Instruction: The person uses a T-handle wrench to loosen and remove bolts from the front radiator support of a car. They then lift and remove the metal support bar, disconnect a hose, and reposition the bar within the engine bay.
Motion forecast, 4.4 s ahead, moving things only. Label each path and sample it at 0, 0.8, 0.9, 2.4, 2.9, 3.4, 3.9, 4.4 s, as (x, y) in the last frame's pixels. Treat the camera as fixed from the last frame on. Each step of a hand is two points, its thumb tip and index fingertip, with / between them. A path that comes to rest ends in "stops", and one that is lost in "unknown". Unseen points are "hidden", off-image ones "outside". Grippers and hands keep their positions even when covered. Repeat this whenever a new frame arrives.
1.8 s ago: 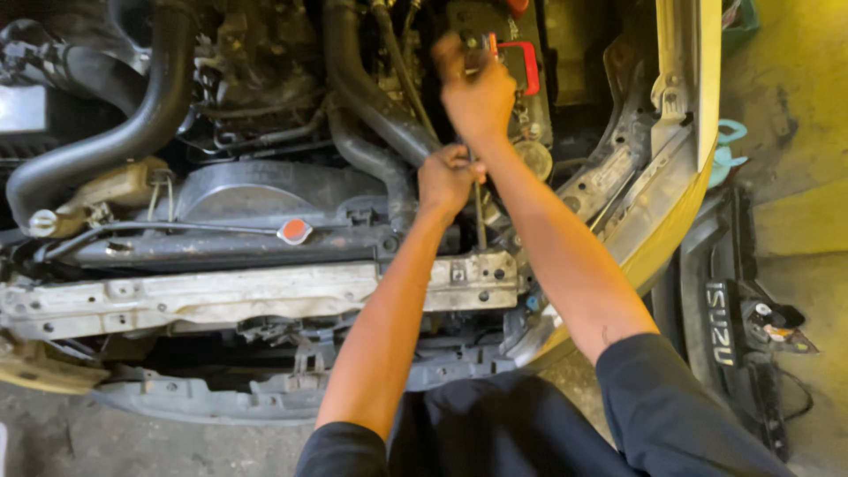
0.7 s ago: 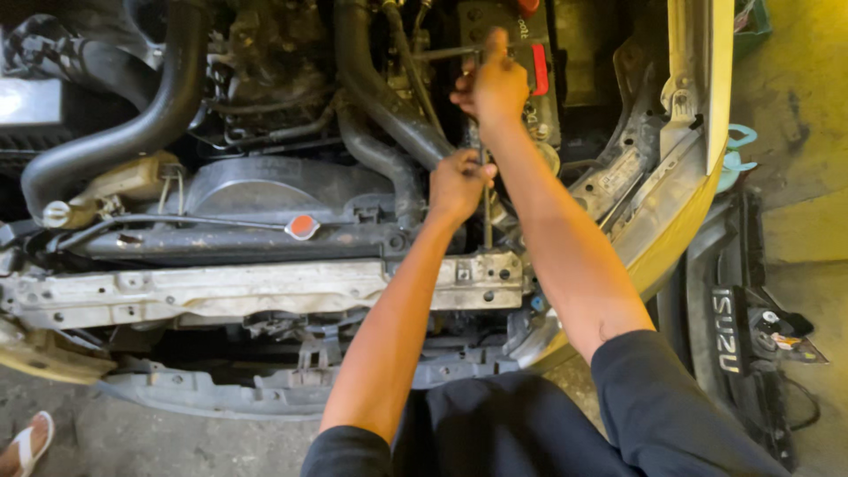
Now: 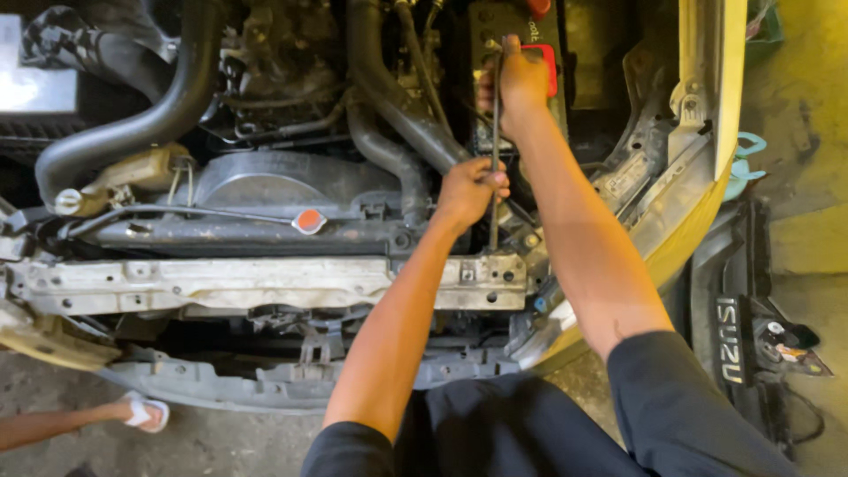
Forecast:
metal T-handle wrench: (496, 146) (485, 150) (488, 150) (466, 155) (477, 162) (478, 160) (503, 160) (567, 152)
left hand: (505, 171)/(507, 165) (498, 181)/(494, 174) (501, 180)/(499, 175) (489, 198)/(483, 190) (499, 202)/(481, 199) (502, 222)/(478, 216) (498, 255)/(490, 236) (504, 258)/(502, 247)
right hand: (510, 4)/(477, 49) (500, 20)/(485, 52) (494, 17)/(460, 47) (468, 17)/(435, 53) (450, 61)/(455, 66) (448, 63)/(454, 64) (527, 61)/(517, 71) (631, 45)/(617, 55)

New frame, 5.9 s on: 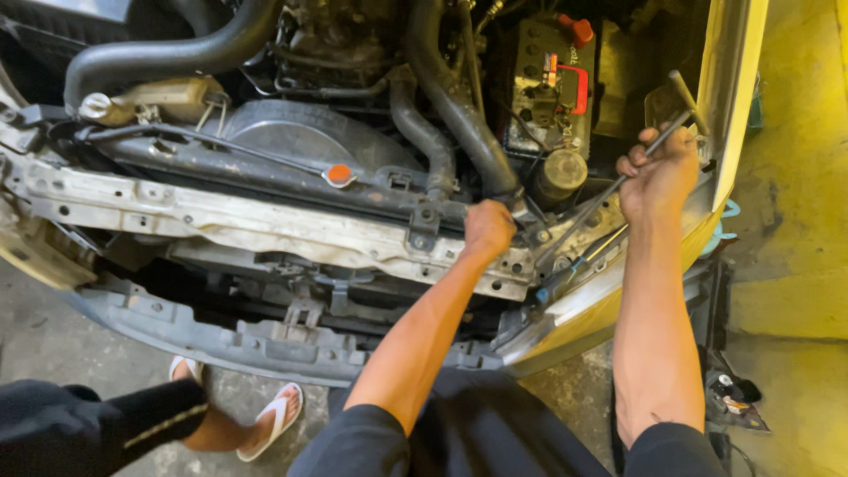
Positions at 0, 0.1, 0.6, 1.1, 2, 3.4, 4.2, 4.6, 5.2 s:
metal T-handle wrench: (615, 187) (621, 189) (658, 188) (660, 177) (660, 181) (253, 282) (125, 91) outside outside
small dark bolt: hidden (510, 220) (501, 220) (588, 26) hidden hidden hidden hidden hidden
left hand: (515, 221)/(512, 217) (516, 219)/(507, 212) (507, 204)/(505, 200) (609, 30)/(607, 12) (587, 28)/(586, 23) (116, 284)/(124, 274) (56, 262)/(61, 259) outside outside
right hand: (686, 122)/(669, 122) (691, 132)/(677, 130) (730, 134)/(712, 135) (717, 129)/(700, 136) (720, 138)/(703, 136) (268, 211)/(278, 178) outside outside outside

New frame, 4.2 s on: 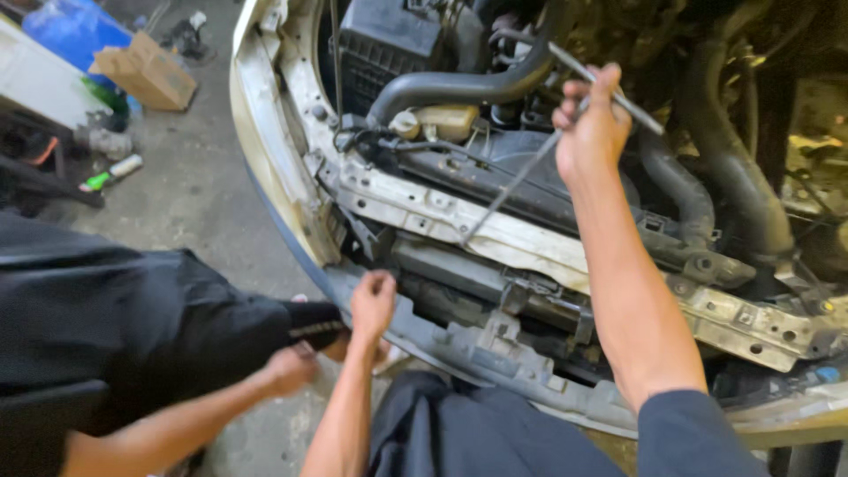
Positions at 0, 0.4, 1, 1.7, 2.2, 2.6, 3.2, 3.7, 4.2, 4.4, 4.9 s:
metal T-handle wrench: (537, 159) (440, 101) (356, 54) (360, 46) (351, 44) (360, 50) (360, 49) (369, 54) (367, 41) stops
left hand: (393, 276)/(389, 272) (343, 163)/(351, 151) (312, 17)/(324, 23) outside outside outside outside outside outside outside outside
right hand: (617, 64)/(589, 65) outside outside outside outside outside outside outside outside outside outside

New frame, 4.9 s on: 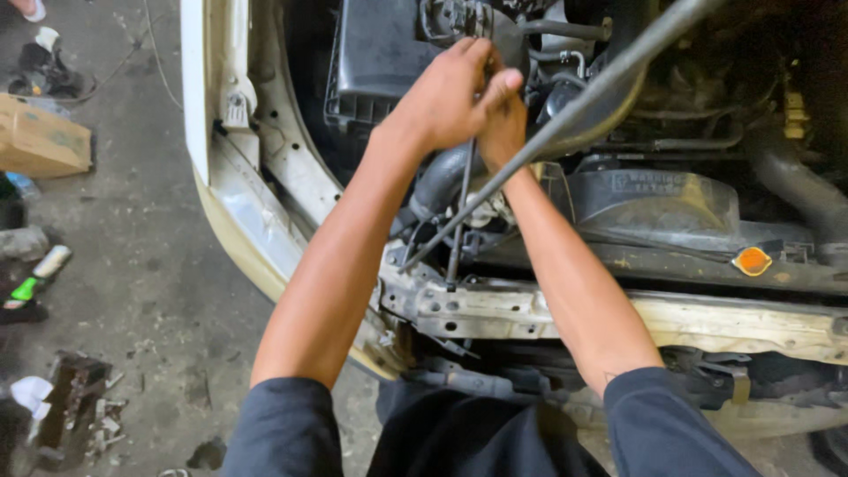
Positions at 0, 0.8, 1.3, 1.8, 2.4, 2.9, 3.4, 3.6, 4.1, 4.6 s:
metal T-handle wrench: (466, 172) (462, 209) (464, 195) (462, 191) (470, 177) (474, 183) (473, 194) (466, 204) (464, 203) (458, 196)
left hand: (514, 69)/(496, 55) (500, 124)/(500, 62) (378, 92)/(372, 76) (364, 222)/(362, 218) (464, 215)/(475, 209) (467, 222)/(473, 221) (468, 214)/(480, 217) (464, 211)/(472, 211) (466, 207)/(474, 213) (468, 210)/(466, 209)
right hand: (474, 70)/(469, 64) (480, 77)/(472, 75) (485, 75)/(469, 84) (491, 62)/(451, 90) (495, 57)/(451, 94) (503, 62)/(450, 100) (490, 75)/(458, 104) (459, 102)/(476, 109) (462, 110)/(476, 114) (469, 110)/(452, 117)

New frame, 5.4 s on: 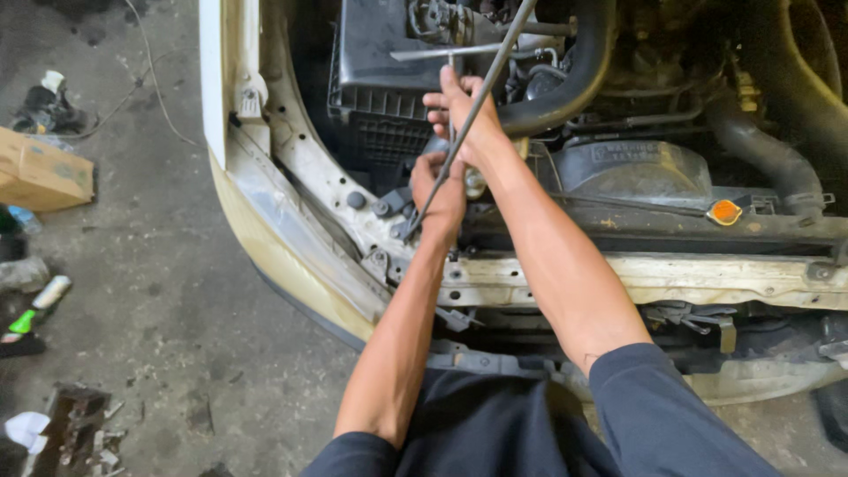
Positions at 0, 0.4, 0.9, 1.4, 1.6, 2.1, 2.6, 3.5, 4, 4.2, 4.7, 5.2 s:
metal T-handle wrench: (452, 152) (459, 152) (487, 152) (647, 199) (708, 246) (809, 379) (707, 409) outside outside outside outside outside
small dark bolt: hidden hidden (448, 243) (418, 261) hidden hidden hidden hidden outside outside hidden hidden
left hand: (461, 157)/(445, 159) (463, 242)/(448, 231) (463, 238)/(449, 230) (442, 247)/(445, 246) (444, 240)/(441, 248) (461, 254)/(443, 244) (459, 249)/(434, 244) (670, 222)/(663, 230) outside outside outside outside
right hand: (444, 68)/(446, 79) (464, 66)/(449, 75) (483, 53)/(474, 56) (648, 60)/(635, 59) (675, 86)/(663, 82) (690, 170)/(682, 168) (670, 203)/(663, 200) (809, 310)/(792, 301) outside outside outside outside

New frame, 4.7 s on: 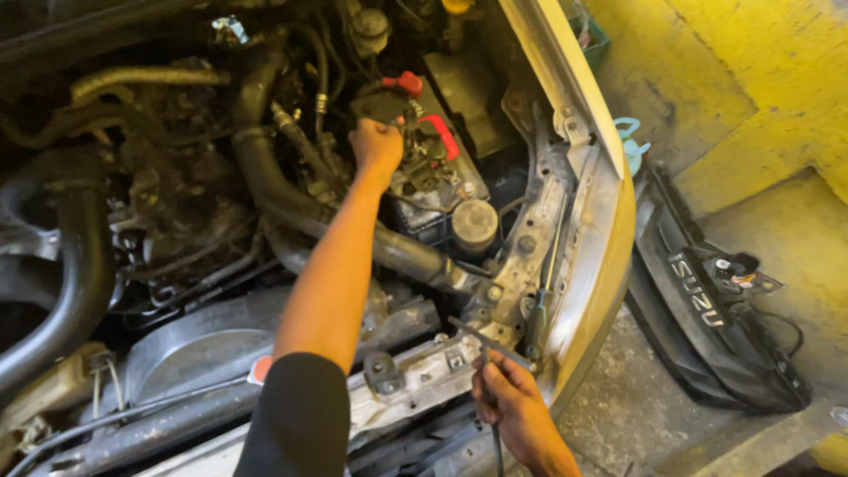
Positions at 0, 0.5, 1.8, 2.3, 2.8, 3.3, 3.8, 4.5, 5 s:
metal T-handle wrench: (496, 431) (519, 416) outside outside stops
white metal radiator support bar: (232, 457) (232, 457) (232, 457) (262, 450) (237, 474) (219, 458) (214, 449) (224, 422) outside
left hand: (398, 122)/(392, 123) (450, 173)/(455, 158) (241, 466)/(210, 438) outside outside outside outside outside outside
right hand: (491, 367)/(480, 366) (505, 360)/(491, 360) (482, 280)/(488, 274) (442, 361)/(455, 358) (410, 374)/(404, 361) (432, 350)/(416, 320) (476, 344)/(448, 309) (491, 334)/(462, 311) (511, 406)/(467, 334)

